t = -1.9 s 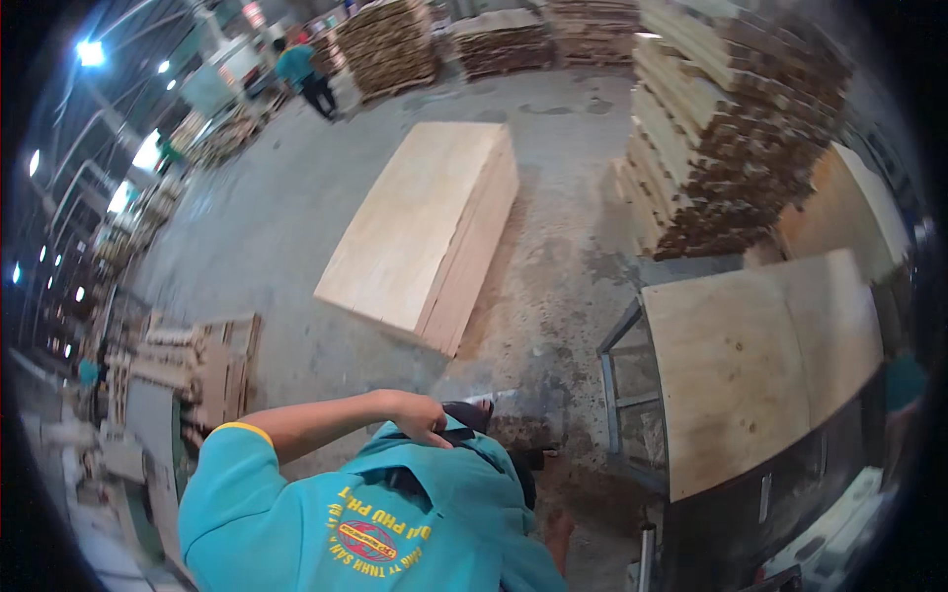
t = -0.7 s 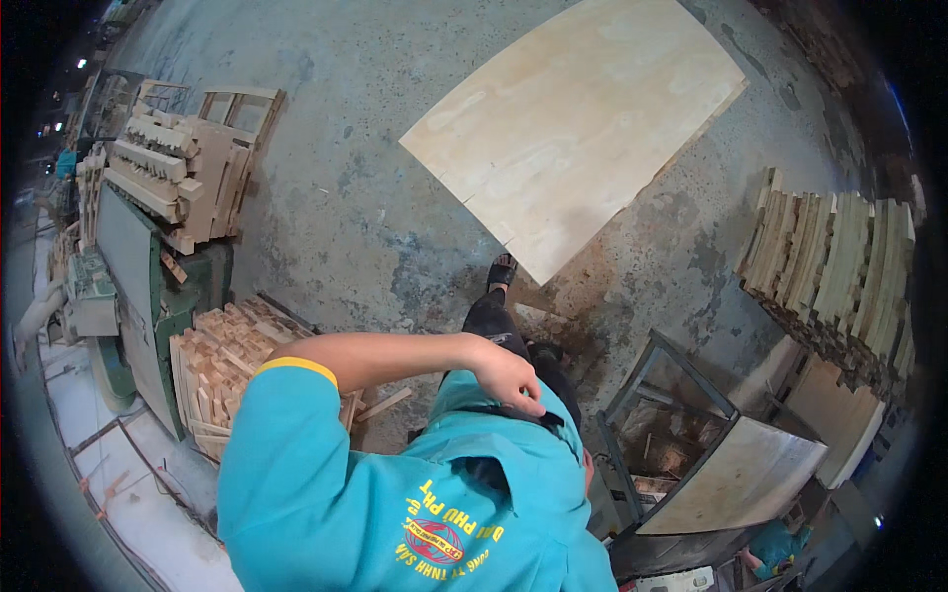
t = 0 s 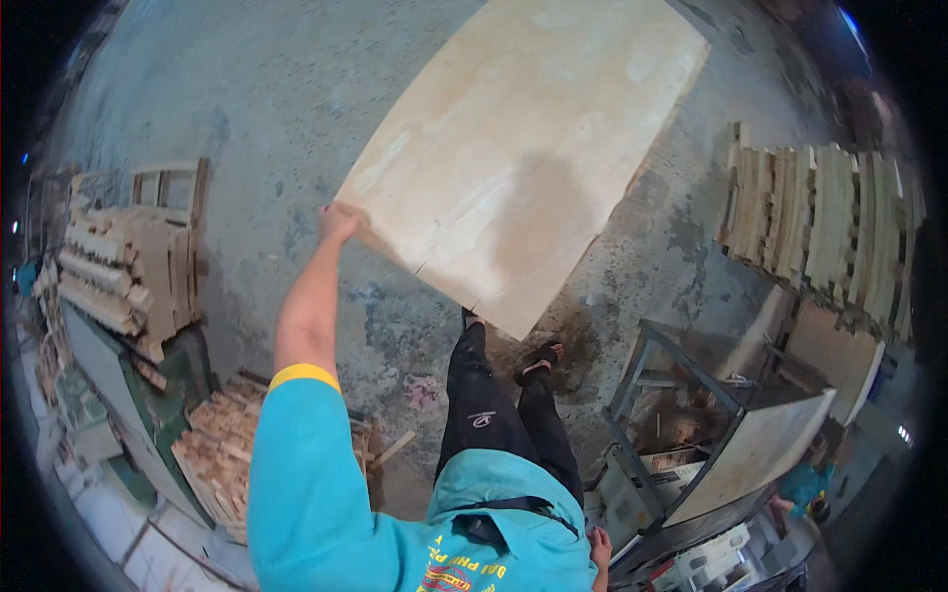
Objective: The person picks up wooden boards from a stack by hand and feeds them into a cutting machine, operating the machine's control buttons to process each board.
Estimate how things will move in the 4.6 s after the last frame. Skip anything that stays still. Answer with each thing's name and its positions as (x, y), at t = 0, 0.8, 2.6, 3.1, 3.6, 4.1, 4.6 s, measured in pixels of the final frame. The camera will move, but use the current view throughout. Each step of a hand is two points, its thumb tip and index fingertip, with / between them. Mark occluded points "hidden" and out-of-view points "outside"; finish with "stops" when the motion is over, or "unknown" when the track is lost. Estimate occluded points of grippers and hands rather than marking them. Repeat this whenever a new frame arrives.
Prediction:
light plywood board: (526, 148) (585, 184) (636, 503) (648, 512) (633, 511) (633, 538) (631, 523)
left hand: (362, 211)/(341, 203) (464, 300)/(455, 317) (550, 432)/(557, 430) (588, 473)/(602, 446) (642, 467)/(654, 455) (603, 521)/(607, 514) (691, 476)/(689, 466)
right hand: (598, 529)/(597, 524) (585, 511)/(584, 506) outside outside outside/(557, 589) outside (559, 573)/(556, 568)

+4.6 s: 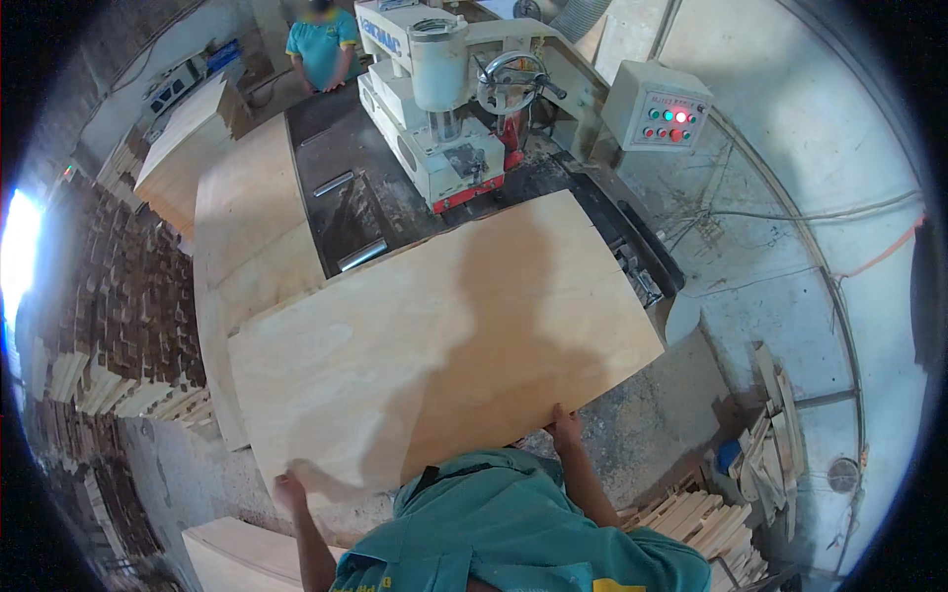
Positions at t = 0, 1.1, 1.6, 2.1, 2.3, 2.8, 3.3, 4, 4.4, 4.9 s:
light plywood board: (441, 343) (473, 323) (478, 308) (450, 281) (434, 277) (418, 266) (418, 242) (377, 209) (367, 194) (364, 177)
left hand: (295, 469)/(294, 483) (318, 477)/(310, 474) (292, 454)/(312, 457) (285, 432)/(276, 453) (289, 430)/(278, 439) (286, 422)/(276, 437) (276, 377)/(258, 397) (341, 291)/(330, 290) (375, 276)/(383, 283) (374, 236)/(378, 235)
right hand: (559, 405)/(563, 399) (588, 366)/(593, 360) (588, 365)/(585, 380) (570, 327)/(566, 344) (562, 320)/(559, 337) (559, 313)/(559, 331) (541, 277)/(539, 293) (485, 236)/(483, 248) (500, 276)/(502, 276) (494, 322)/(493, 305)

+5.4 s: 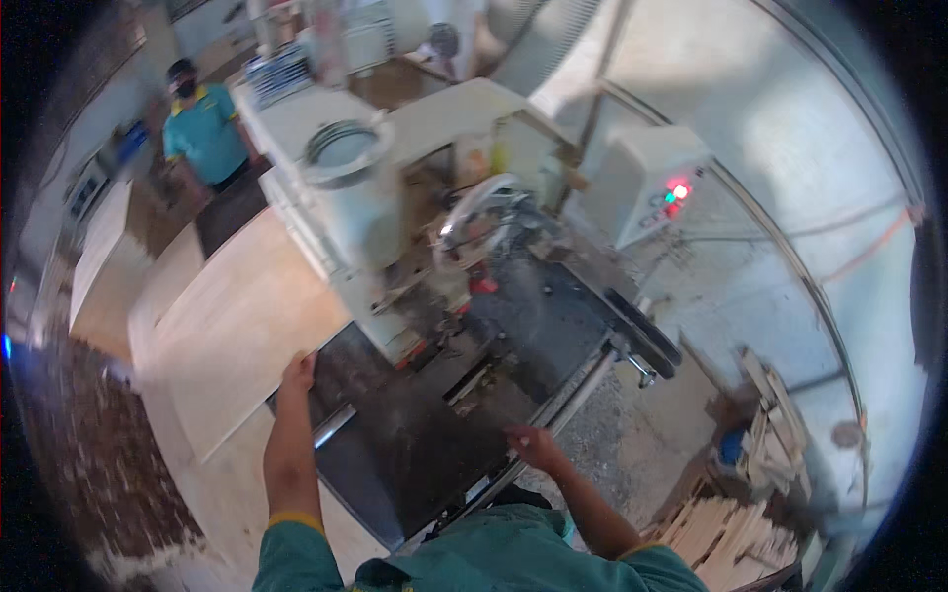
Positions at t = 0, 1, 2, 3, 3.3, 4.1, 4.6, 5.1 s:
light plywood board: (274, 303) (177, 265) stops
left hand: (302, 348)/(306, 347) (292, 466)/(305, 458) unknown
right hand: (514, 444)/(508, 433) (695, 211)/(687, 208) (526, 449)/(529, 440) (472, 523)/(474, 511) (483, 568)/(481, 555) outside outside outside

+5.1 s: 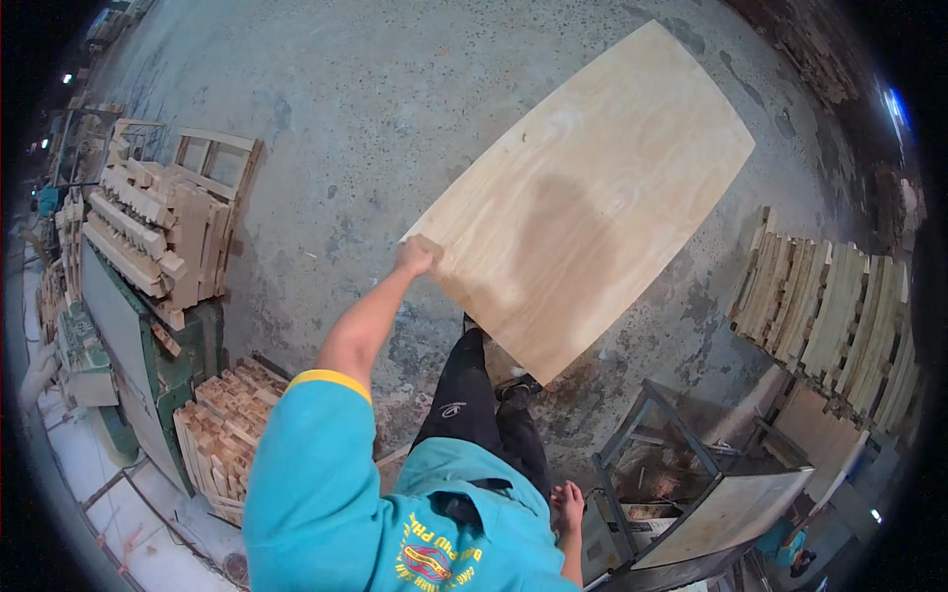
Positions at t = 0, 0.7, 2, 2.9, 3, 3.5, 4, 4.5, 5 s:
light plywood board: (585, 200) (615, 224) (593, 462) (597, 550) (608, 507) (587, 541) (607, 567) (604, 562) (598, 558)
left hand: (432, 252)/(422, 240) (468, 302)/(444, 301) (514, 374)/(499, 367) unknown
right hand: (569, 484)/(567, 481) (545, 441)/(542, 437) (578, 589)/(586, 589) outside outside outside outside outside outside

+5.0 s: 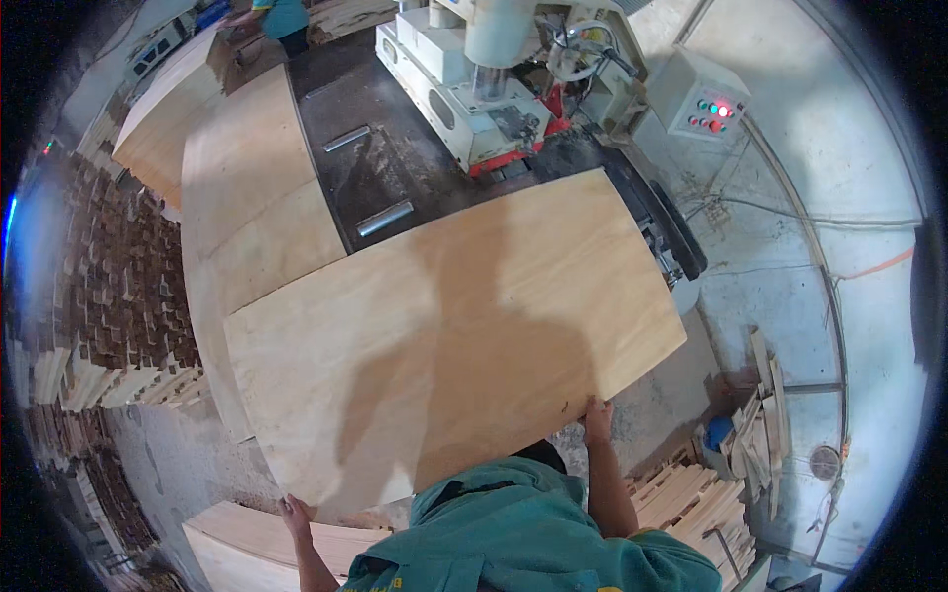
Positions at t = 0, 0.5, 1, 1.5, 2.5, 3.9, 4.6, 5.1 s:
light plywood board: (456, 340) (485, 306) (492, 285) (487, 286) (473, 265) (472, 271) (461, 277) (464, 266)
left hand: (289, 493)/(294, 497) (307, 467)/(307, 466) (313, 452)/(311, 461) (319, 456)/(301, 470) (298, 406)/(282, 416) (335, 376)/(301, 377) (277, 415)/(279, 411) (298, 421)/(284, 439)
right hand: (592, 396)/(599, 395) (607, 357)/(614, 356) (612, 340)/(614, 342) (613, 338)/(607, 354) (593, 303)/(587, 319) (736, 125)/(736, 124) (626, 278)/(625, 298) (608, 292)/(604, 314)

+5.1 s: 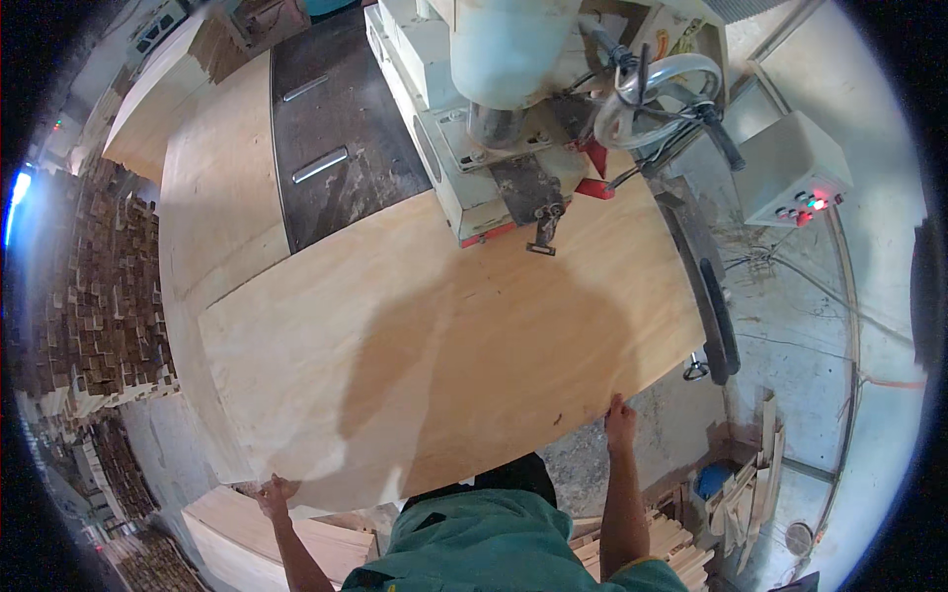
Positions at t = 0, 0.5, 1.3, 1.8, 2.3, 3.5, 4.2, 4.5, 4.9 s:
light plywood board: (456, 337) hidden hidden hidden (456, 328) (430, 230) (418, 205) (410, 214) (390, 186)
right hand: (619, 393)/(608, 417) (680, 349)/(680, 361) (828, 211)/(829, 204) (636, 384)/(625, 408) (626, 387)/(616, 404) (591, 268)/(585, 282) (631, 322)/(636, 314) (760, 275)/(764, 269) (804, 228)/(805, 223)

